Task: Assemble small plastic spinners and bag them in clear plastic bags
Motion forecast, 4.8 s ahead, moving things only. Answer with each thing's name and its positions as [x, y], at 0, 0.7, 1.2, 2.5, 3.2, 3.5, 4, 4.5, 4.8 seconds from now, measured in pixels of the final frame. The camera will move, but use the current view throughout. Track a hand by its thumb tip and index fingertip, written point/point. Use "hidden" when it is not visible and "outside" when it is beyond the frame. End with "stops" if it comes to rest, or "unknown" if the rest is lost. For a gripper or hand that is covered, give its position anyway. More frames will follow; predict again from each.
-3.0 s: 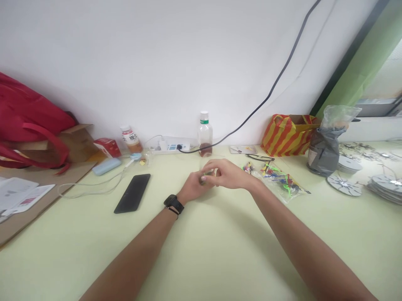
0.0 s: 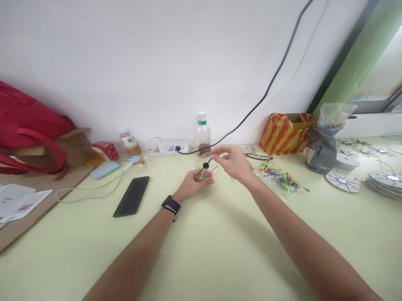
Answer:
clear plastic bag of colorful spinners: [205, 173] [207, 176] [214, 168] [209, 179] stops
left hand: [214, 182]/[211, 177] [205, 166]/[210, 162] [190, 149]/[197, 144] [221, 184]/[211, 187] [222, 188]/[218, 183] [222, 190]/[221, 178] [222, 190]/[219, 184] [209, 165]/[215, 161] [209, 162]/[213, 157]
right hand: [214, 156]/[211, 157] [215, 158]/[215, 162] [218, 158]/[216, 162] [207, 173]/[208, 172] [220, 160]/[222, 163] [227, 159]/[225, 163] [220, 167]/[217, 172] [224, 173]/[222, 176] [217, 172]/[209, 171]

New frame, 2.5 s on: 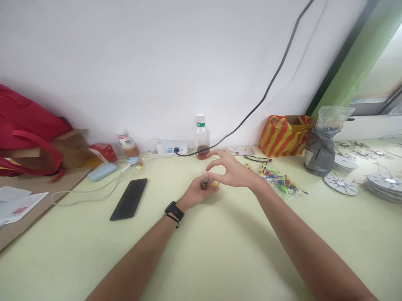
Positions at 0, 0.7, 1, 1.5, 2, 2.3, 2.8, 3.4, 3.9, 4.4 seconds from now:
clear plastic bag of colorful spinners: [208, 182] [211, 180] [212, 182] [212, 183] [211, 183] [210, 182] [207, 179] [208, 174] [204, 172] [204, 175]
left hand: [220, 188]/[210, 190] [220, 191]/[217, 186] [220, 193]/[219, 181] [221, 194]/[218, 187] [207, 168]/[214, 164] [208, 165]/[212, 159] [201, 160]/[208, 158] [198, 160]/[199, 156] [196, 163]/[196, 158] [193, 160]/[195, 159]
right hand: [206, 176]/[207, 176] [219, 164]/[221, 167] [225, 162]/[224, 167] [219, 170]/[216, 175] [223, 176]/[221, 179] [216, 176]/[208, 175] [217, 173]/[216, 172] [213, 158]/[212, 157] [212, 160]/[212, 158] [213, 157]/[212, 155]

